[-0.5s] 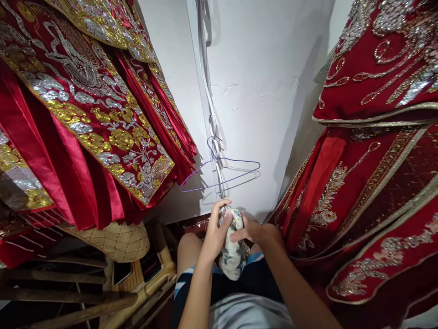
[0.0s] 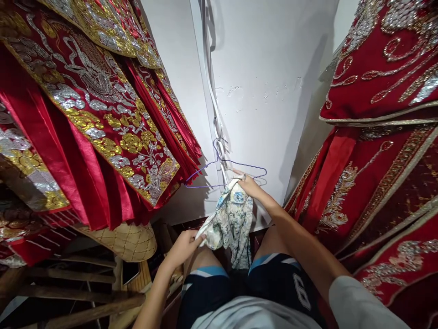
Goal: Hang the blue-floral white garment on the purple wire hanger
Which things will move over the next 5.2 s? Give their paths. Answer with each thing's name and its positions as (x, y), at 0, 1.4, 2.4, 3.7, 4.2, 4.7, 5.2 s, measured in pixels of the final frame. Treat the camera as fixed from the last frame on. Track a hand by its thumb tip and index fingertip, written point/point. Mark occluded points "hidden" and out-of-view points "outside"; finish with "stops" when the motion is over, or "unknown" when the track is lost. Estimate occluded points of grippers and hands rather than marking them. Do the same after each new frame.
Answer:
blue-floral white garment: (231, 222) (234, 215) (237, 208) (225, 222) (228, 215) (220, 206) (222, 208)
purple wire hanger: (224, 172) (228, 169) (224, 168) (238, 183) (228, 175) (227, 166) (232, 170)
left hand: (208, 235)/(199, 248) (197, 184)/(201, 183) (191, 177)/(192, 181) unknown
right hand: (238, 183)/(236, 184) (259, 173)/(258, 165) (279, 174)/(270, 175) (292, 183)/(285, 187) (280, 177)/(274, 177) (232, 222)/(232, 236) (238, 219)/(234, 235)

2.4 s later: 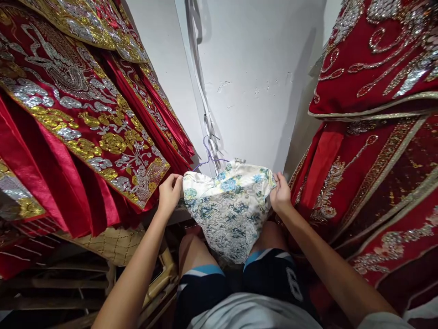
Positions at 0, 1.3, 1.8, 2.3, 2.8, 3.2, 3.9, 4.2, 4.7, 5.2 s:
blue-floral white garment: (229, 207) (217, 221) (220, 214) (212, 205) (214, 207) (214, 206) (228, 202) (222, 203) (222, 204) (226, 208)
purple wire hanger: (215, 166) (229, 181) (219, 173) (218, 164) (223, 168) (224, 168) (220, 169) (219, 168) (218, 163) (217, 160)
right hand: (270, 171)/(261, 172) (282, 179)/(276, 183) (271, 173)/(265, 174) (225, 220)/(225, 235) (230, 217)/(227, 233) (226, 223)/(228, 231) (224, 229)/(224, 237) (226, 220)/(225, 228) (223, 180)/(224, 187) (220, 179)/(219, 187)

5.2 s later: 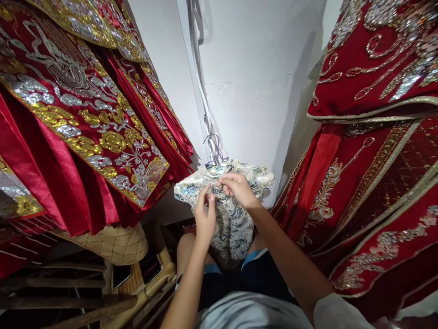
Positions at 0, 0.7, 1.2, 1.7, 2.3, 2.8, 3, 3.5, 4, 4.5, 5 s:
blue-floral white garment: (226, 208) (218, 208) (223, 206) (224, 206) (231, 214) (240, 238) (245, 243) (219, 222) (217, 227) (219, 221) (223, 214)
purple wire hanger: (218, 161) (215, 170) (216, 170) (212, 172) (210, 172) (207, 169) (220, 170) (220, 170) (220, 170) (227, 171) (219, 168)
left hand: (214, 198)/(212, 187) (178, 173)/(180, 176) (175, 181)/(180, 184) (181, 202)/(181, 202) (226, 211)/(228, 220) (232, 223)/(237, 229) (229, 247)/(217, 253) (205, 236)/(206, 225) (192, 228)/(184, 229) (196, 188)/(197, 181) (191, 179)/(193, 178)
right hand: (220, 179)/(219, 187) (223, 204)/(226, 212) (231, 215)/(234, 224) (231, 211)/(232, 220) (222, 223)/(222, 212) unknown

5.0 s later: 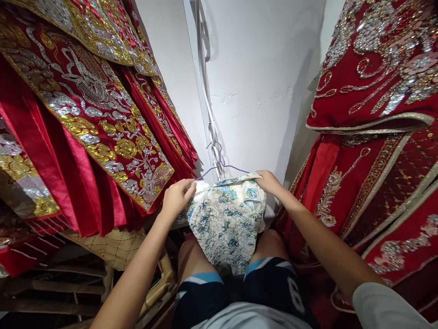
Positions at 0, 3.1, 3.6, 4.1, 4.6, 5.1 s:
blue-floral white garment: (226, 219) (215, 218) (216, 212) (216, 213) (214, 212) (219, 212)
right hand: (255, 180)/(254, 182) (245, 218)/(239, 223) (237, 222)/(241, 237) (239, 223)/(240, 235) (233, 235)/(234, 241) (224, 180)/(224, 186)

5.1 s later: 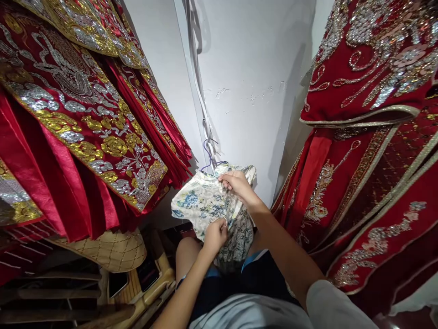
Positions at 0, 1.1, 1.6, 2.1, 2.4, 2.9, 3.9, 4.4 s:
blue-floral white garment: (216, 208) (215, 209) (230, 210) (238, 230) (245, 230) (232, 237) (207, 229) (212, 223)
purple wire hanger: (214, 164) (207, 176) (198, 175) (203, 176) (210, 177) (210, 177) (210, 177) (221, 174)
right hand: (220, 177)/(220, 182) (223, 211)/(224, 216) (232, 220)/(237, 228) (231, 226)/(231, 220) (246, 203)/(247, 198) (236, 208)/(236, 205) (233, 200)/(231, 199) (240, 196)/(232, 184)

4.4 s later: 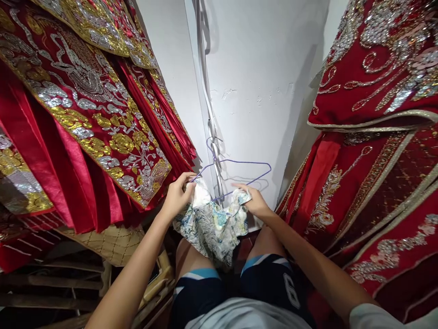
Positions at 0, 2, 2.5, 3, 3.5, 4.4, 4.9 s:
blue-floral white garment: (214, 224) (226, 217) (173, 236) (223, 200) (224, 212) (214, 205) (214, 208)
purple wire hanger: (224, 175) (198, 171) (197, 182) (236, 159) (219, 169) (222, 167) (224, 168)
left hand: (196, 184)/(197, 179) (208, 197)/(189, 170) unknown
right hand: (243, 198)/(235, 185) (236, 174)/(240, 187) (235, 193)/(233, 196) (272, 170)/(269, 175) (278, 182)/(279, 181) (233, 220)/(239, 226) (242, 215)/(250, 228)

